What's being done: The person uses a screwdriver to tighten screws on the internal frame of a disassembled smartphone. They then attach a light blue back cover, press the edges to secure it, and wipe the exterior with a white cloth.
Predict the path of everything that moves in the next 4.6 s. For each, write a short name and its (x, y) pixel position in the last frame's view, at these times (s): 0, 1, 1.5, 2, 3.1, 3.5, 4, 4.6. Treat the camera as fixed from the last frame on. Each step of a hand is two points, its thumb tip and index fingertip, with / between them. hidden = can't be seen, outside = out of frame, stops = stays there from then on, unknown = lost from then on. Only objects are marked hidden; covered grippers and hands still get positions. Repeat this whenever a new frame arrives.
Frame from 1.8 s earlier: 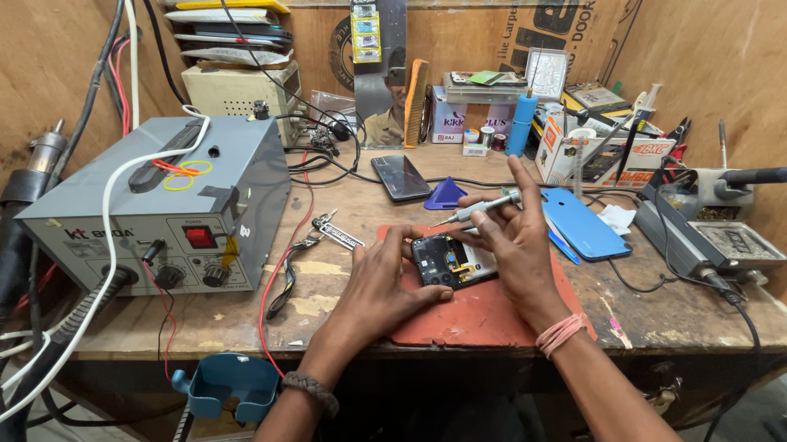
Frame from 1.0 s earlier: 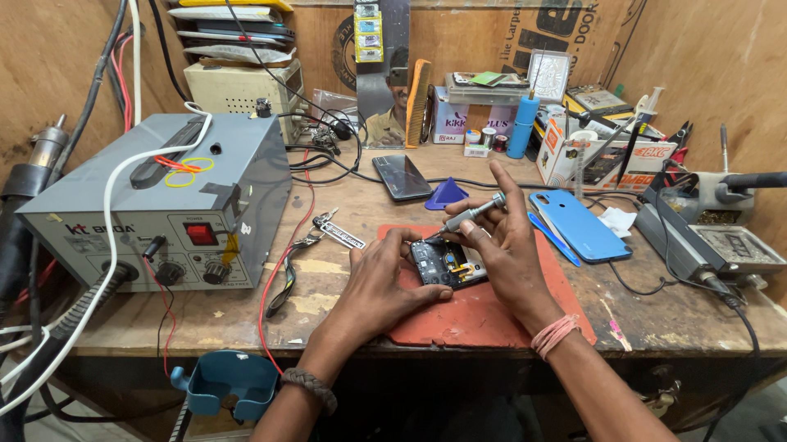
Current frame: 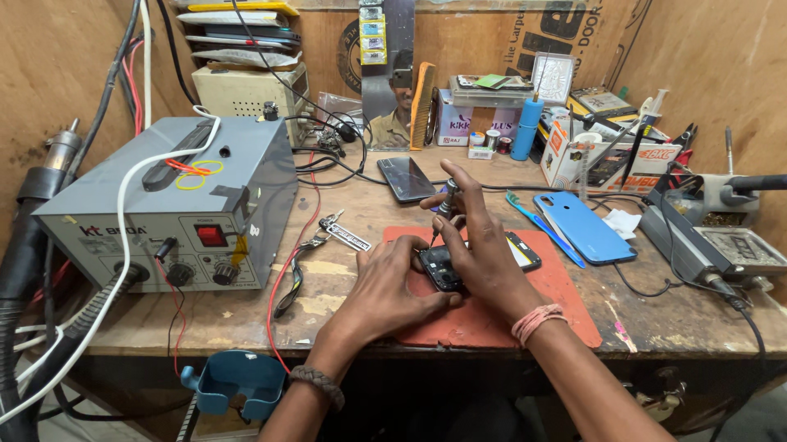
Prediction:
right hand: (437, 222)/(446, 161) (435, 224)/(429, 179) (431, 224)/(435, 179) (429, 230)/(435, 178) (431, 224)/(439, 179) (438, 226)/(432, 180) stops

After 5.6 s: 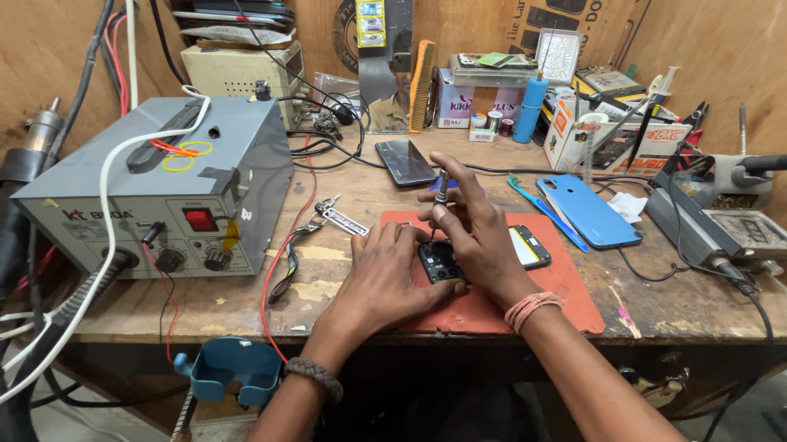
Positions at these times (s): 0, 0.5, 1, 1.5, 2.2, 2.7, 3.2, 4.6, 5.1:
silver precision screwdriver: (439, 203) (441, 203) (440, 203) (442, 202) (442, 200) (441, 203) (443, 207) (480, 189) (485, 192)
left hand: (460, 294)/(422, 237) (460, 295)/(420, 240) (461, 293)/(422, 241) (460, 293)/(423, 241) (464, 290)/(409, 238) (471, 289)/(405, 240) (462, 300)/(406, 245) (385, 247)/(367, 263) (381, 245)/(369, 268)
right hand: (437, 209)/(437, 152) (438, 209)/(437, 156) (426, 213)/(433, 163) (431, 210)/(437, 163) (430, 210)/(435, 163) (422, 213)/(435, 163) (428, 216)/(436, 165) (476, 189)/(499, 155) (477, 192)/(495, 169)

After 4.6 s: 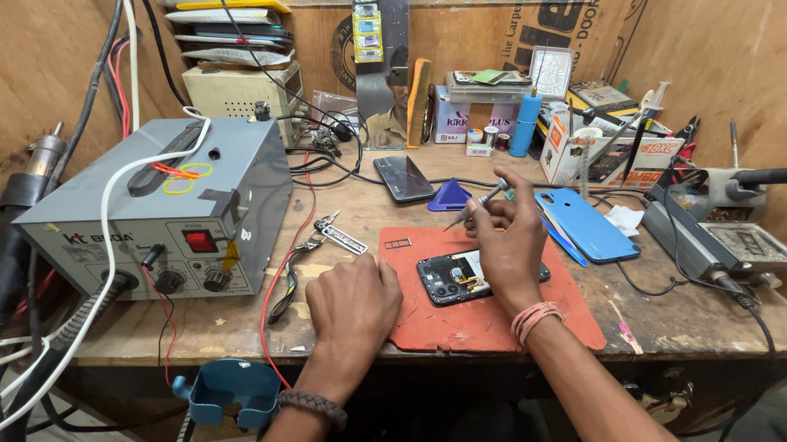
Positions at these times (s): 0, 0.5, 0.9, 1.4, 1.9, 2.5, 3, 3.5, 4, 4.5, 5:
silver precision screwdriver: (477, 205) (483, 208) (464, 216) (457, 216) (473, 208) (464, 209) (519, 203) hidden hidden hidden hidden
disassembled smartphone: (475, 274) (475, 274) (475, 274) (475, 274) (475, 274) (475, 274) (476, 272) (472, 264) (492, 239) (500, 224) (495, 234)
left hand: (385, 263)/(367, 279) (380, 262)/(369, 285) (384, 261)/(370, 285) (386, 264)/(372, 284) (398, 264)/(383, 284) (364, 229)/(364, 267) (452, 312)/(416, 262) (439, 306)/(412, 230) (382, 210)/(386, 242) (414, 213)/(415, 231) (478, 224)/(475, 214)
right hand: (473, 206)/(495, 172) (474, 209)/(491, 185) (460, 215)/(479, 190) (455, 215)/(465, 195) (478, 202)/(504, 171) (449, 220)/(479, 171) (511, 222)/(533, 161) (487, 254)/(474, 216) (505, 249)/(516, 216) (514, 234)/(529, 209) (501, 244)/(510, 212)

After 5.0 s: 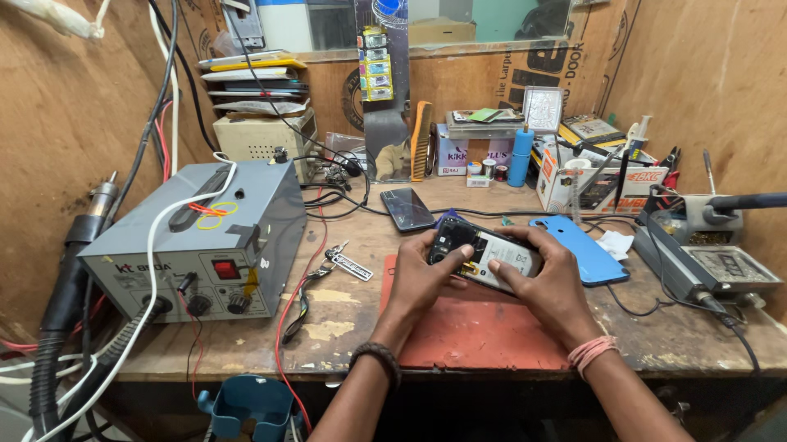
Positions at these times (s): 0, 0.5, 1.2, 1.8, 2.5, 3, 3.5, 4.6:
disassembled smartphone: (487, 257) (478, 262) (476, 263) (475, 262) (473, 262) (474, 260) (463, 259) (465, 267)
light blue back cover: (584, 252) (584, 252) (584, 252) (584, 252) (517, 223) (533, 216) (488, 235) (464, 260)
teal and blue toothbrush: (525, 248) (525, 248) (525, 248) (544, 238) (525, 240) (511, 242) hidden hidden
left hand: (469, 248)/(467, 239) (457, 247)/(459, 244) (445, 239)/(453, 240) (441, 238)/(447, 238) (430, 236)/(440, 233) (418, 230)/(438, 231) (423, 228)/(445, 229) (414, 233)/(445, 236)
right hand: (490, 265)/(498, 236) (500, 250)/(517, 230) (561, 255)/(587, 248) (580, 251)/(609, 236) (523, 239)/(541, 217) (525, 239)/(547, 228) (487, 264)/(519, 217) (470, 289)/(478, 238)

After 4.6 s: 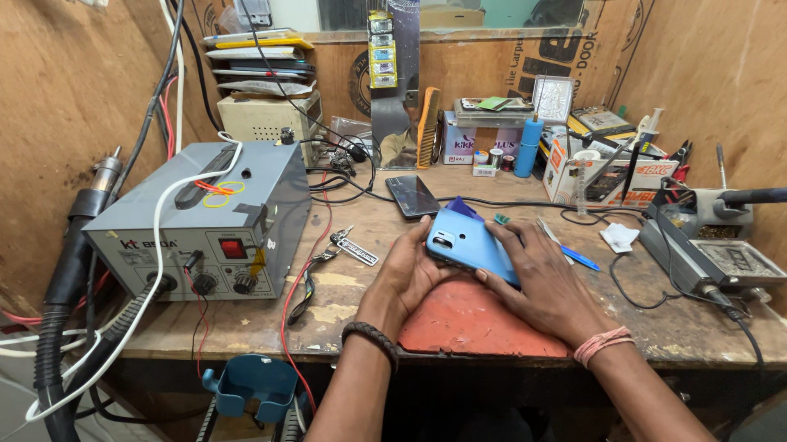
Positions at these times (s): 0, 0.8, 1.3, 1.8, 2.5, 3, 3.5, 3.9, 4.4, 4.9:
disassembled smartphone: (475, 253) (480, 252) (481, 253) (486, 254) (491, 257) (491, 256) (486, 245) (487, 245) (486, 249) (494, 245)
light blue back cover: (475, 246) (480, 246) (481, 248) (486, 254) (491, 259) (491, 258) (486, 246) (487, 246) (486, 250) (494, 245)
left hand: (425, 217)/(455, 221) (439, 219)/(456, 220) (452, 218)/(454, 227) (462, 227)/(453, 220) (487, 250)/(476, 234) (485, 250)/(478, 239) (478, 238)/(468, 229) (480, 241)/(470, 232) (482, 244)/(471, 232) (450, 222)/(458, 218)
right hand: (481, 275)/(490, 224) (484, 276)/(495, 221) (480, 285)/(498, 215) (524, 239)/(527, 237) (528, 247)/(521, 243) (526, 247)/(520, 245) (540, 233)/(525, 220) (543, 232)/(527, 222) (526, 244)/(519, 233) (536, 236)/(530, 231)

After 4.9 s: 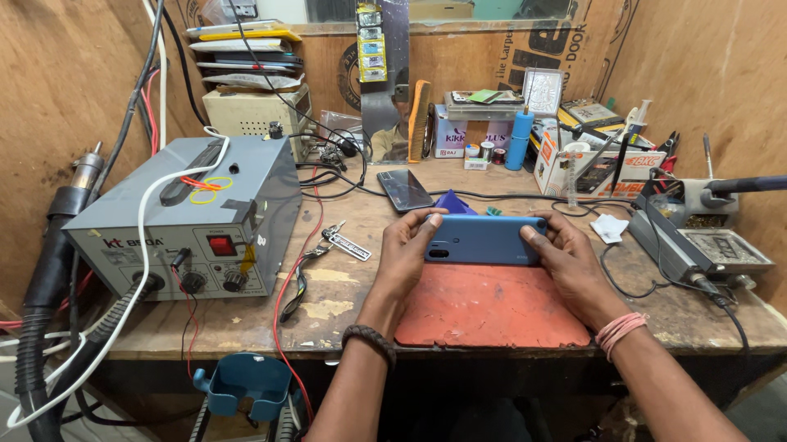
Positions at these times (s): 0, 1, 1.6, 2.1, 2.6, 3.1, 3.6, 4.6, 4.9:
light blue back cover: (484, 239) (490, 242) (493, 241) (495, 240) (489, 236) (499, 219) (499, 218) (496, 222) (494, 226)
left hand: (439, 217)/(448, 213) (454, 231)/(453, 220) (465, 271)/(441, 201) (477, 270)/(447, 209) (474, 266)/(444, 196) (462, 257)/(446, 201) (456, 240)/(453, 219) stops
right hand: (526, 229)/(520, 224) (530, 227)/(521, 225) (535, 227)/(525, 222) (511, 251)/(524, 219) (491, 271)/(513, 219) (505, 245)/(512, 225) (508, 246)/(511, 223) (504, 251)/(510, 226) (499, 258)/(511, 224)

